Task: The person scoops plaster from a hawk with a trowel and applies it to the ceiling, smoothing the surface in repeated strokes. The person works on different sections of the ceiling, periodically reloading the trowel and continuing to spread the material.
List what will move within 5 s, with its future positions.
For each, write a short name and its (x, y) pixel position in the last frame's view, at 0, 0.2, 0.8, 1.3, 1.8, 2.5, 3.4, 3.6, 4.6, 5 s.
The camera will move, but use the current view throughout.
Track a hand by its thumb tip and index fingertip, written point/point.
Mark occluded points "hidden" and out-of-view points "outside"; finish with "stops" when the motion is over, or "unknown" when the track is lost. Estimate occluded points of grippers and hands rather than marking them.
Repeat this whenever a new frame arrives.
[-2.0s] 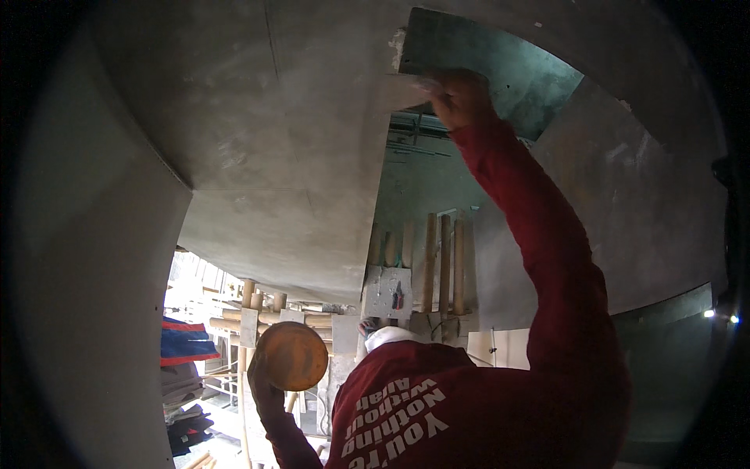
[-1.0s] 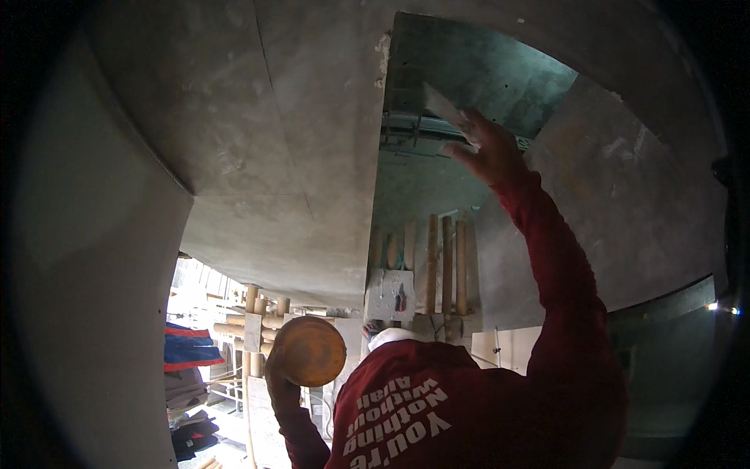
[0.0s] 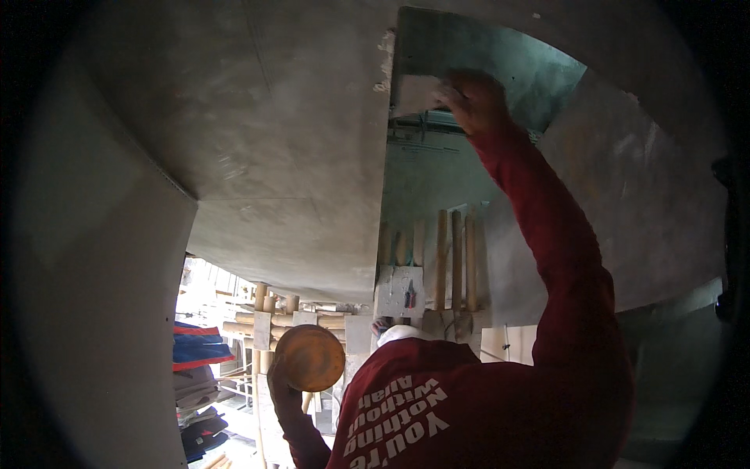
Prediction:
metal putty knife: (425, 93) (376, 74) (376, 76) (380, 82) (403, 88) (463, 166) (435, 55) (416, 103) (370, 75) (379, 76)
right hand: (433, 90)/(439, 90) (394, 79)/(398, 73) (397, 82)/(401, 72) (397, 93)/(410, 85) (416, 94)/(424, 85) (459, 167)/(455, 176) (456, 90)/(453, 63) (443, 129)/(440, 106) (391, 90)/(399, 62) (401, 90)/(402, 67)

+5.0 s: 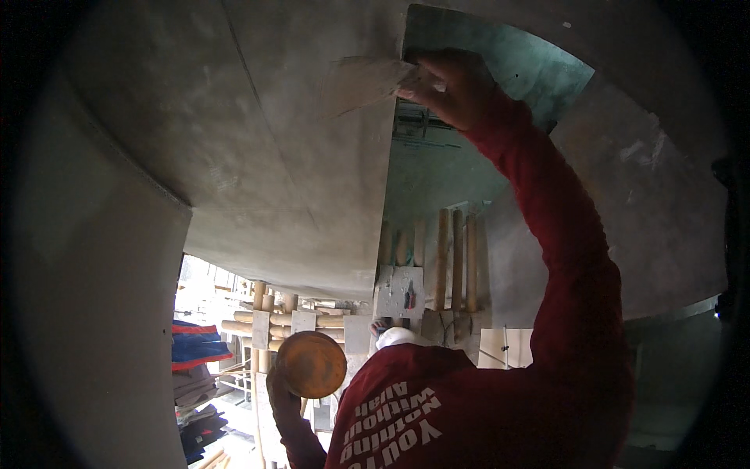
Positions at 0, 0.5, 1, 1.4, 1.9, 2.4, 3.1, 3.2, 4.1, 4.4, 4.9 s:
metal putty knife: (382, 77) (380, 75) (447, 89) (419, 70) (385, 70) (376, 70) (416, 70) (446, 74) (381, 60) (430, 75) (468, 87)
round orange plaster container: (312, 365) (314, 363) (305, 372) (303, 363) (301, 361) (305, 357) (306, 367) (304, 374) (299, 360) (296, 374) (300, 378)
left hand: (280, 366)/(292, 357) (282, 367)/(291, 353) (277, 374)/(284, 361) (274, 366)/(282, 351) (272, 362)/(281, 348) (279, 361)/(282, 346) (282, 370)/(282, 352) (279, 375)/(283, 359) (273, 363)/(274, 348) (277, 376)/(276, 362) (276, 379)/(282, 367)
right hand: (406, 93)/(409, 67) (404, 84)/(411, 67) (450, 86)/(452, 76) (417, 74)/(429, 69) (395, 82)/(413, 64) (391, 84)/(405, 71) (416, 73)/(419, 64) (441, 74)/(443, 68) (392, 71)/(405, 56) (428, 86)/(439, 66) (474, 93)/(483, 86)

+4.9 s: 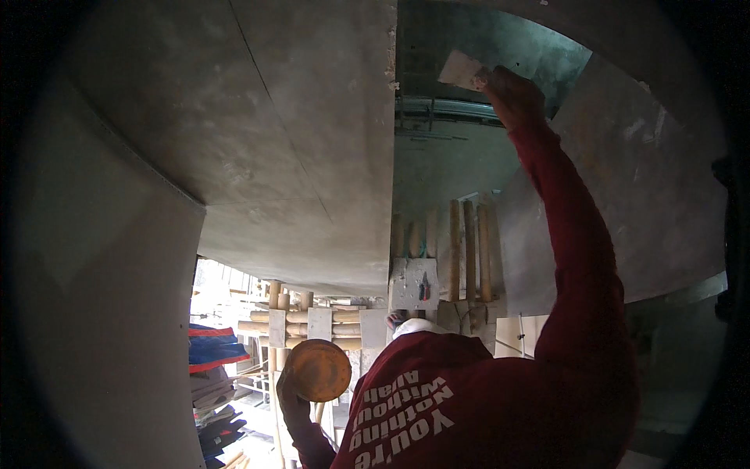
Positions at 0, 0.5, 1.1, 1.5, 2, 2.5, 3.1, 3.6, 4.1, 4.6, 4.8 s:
metal putty knife: (469, 73) (431, 9) (458, 107) (405, 67) (367, 67) (438, 68) (427, 69) (449, 73) (444, 57) (421, 65) (389, 71)
round orange plaster container: (318, 371) (338, 351) (326, 363) (331, 349) (327, 353) (318, 359) (320, 359) (318, 356) (321, 354) (318, 354) (321, 348)
left hand: (293, 372)/(300, 360) (311, 351)/(316, 337) (303, 368)/(307, 353) (302, 352)/(310, 337) (300, 355)/(307, 342) (294, 364)/(295, 347) (294, 363)/(298, 348) (295, 357)/(297, 345) (298, 356)/(299, 344) stops
right hand: (474, 78)/(483, 71) (447, 32)/(488, 29) (475, 108)/(489, 94) (432, 84)/(432, 53) (390, 63)/(412, 47) (446, 63)/(457, 56) (437, 66)/(446, 54) (438, 77)/(443, 65) (429, 64)/(438, 57) (418, 64)/(421, 60) (413, 79)/(426, 62)

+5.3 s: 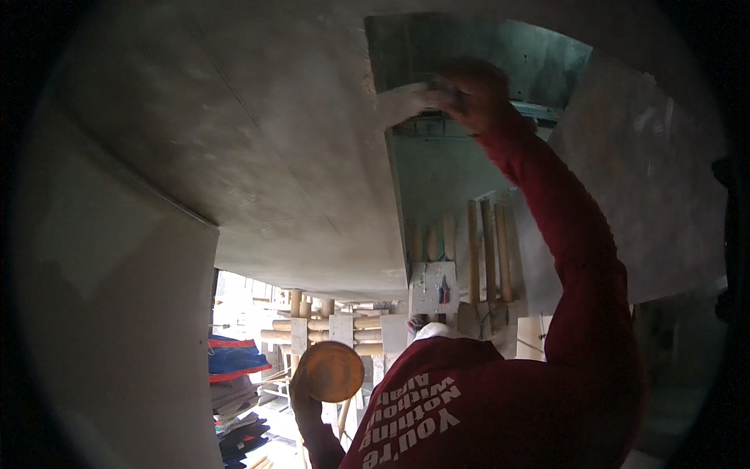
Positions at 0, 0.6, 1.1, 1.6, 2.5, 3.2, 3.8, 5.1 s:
metal putty knife: (414, 100) (376, 99) (399, 92) (456, 91) (406, 144) (361, 93) (349, 98) (352, 95)
right hand: (424, 99)/(435, 83) (402, 107)/(410, 89) (413, 96)/(425, 82) (471, 98)/(481, 84) (427, 153)/(448, 136) (374, 101)/(394, 81) (381, 101)/(393, 80) (365, 95)/(401, 79)

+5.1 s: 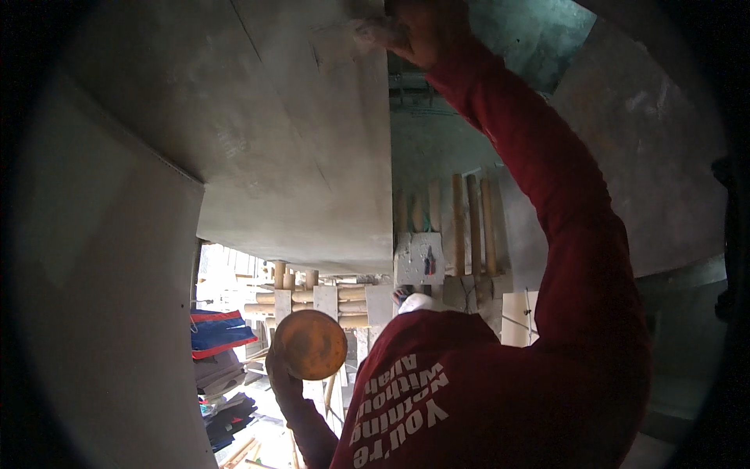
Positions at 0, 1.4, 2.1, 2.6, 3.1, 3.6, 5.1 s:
metal putty knife: (352, 40) outside (398, 31) (376, 32) (439, 32) (412, 25) (340, 41)
round orange plaster container: (311, 345) (335, 326) (332, 335) (334, 331) (326, 335) (327, 340) (325, 322)
left hand: (291, 351)/(286, 338) (304, 326)/(314, 312) (303, 338)/(312, 325) (307, 335)/(313, 320) (294, 339)/(307, 327) (302, 345)/(307, 334) (289, 325)/(300, 313)
right hand: (365, 39)/(401, 28) outside (417, 51)/(436, 44) (385, 35)/(398, 24) (436, 26)/(438, 26) (410, 22)/(418, 23) (364, 42)/(390, 26)

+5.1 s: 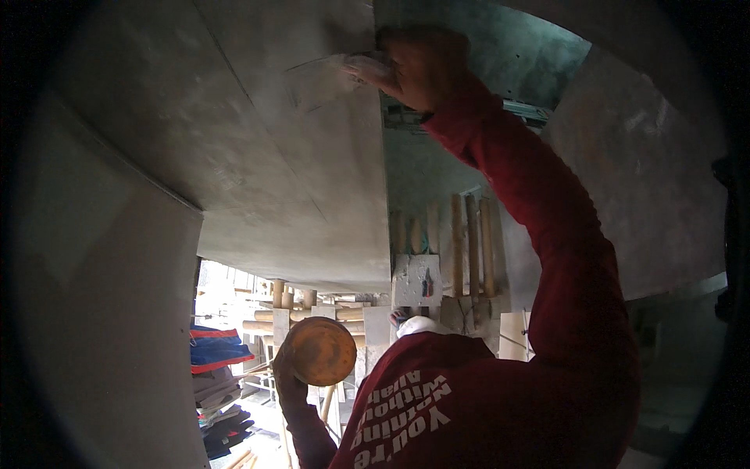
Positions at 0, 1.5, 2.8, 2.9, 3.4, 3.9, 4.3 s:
metal putty knife: (335, 76) (346, 87) (332, 86) (341, 85) (336, 80) (409, 82) (421, 71)
round orange plaster container: (321, 351) (323, 359) (317, 345) (313, 347) (312, 364) (310, 366) (316, 362)
left hand: (286, 354)/(297, 341) (301, 363)/(301, 352) (296, 349)/(293, 337) (293, 349)/(291, 337) (294, 371)/(289, 359) (296, 372)/(291, 360) (297, 366)/(295, 351)
right hand: (359, 77)/(386, 59) (366, 86)/(385, 55) (364, 88)/(384, 51) (358, 82)/(381, 47) (368, 79)/(401, 61) (420, 73)/(416, 64) (418, 71)/(421, 67)

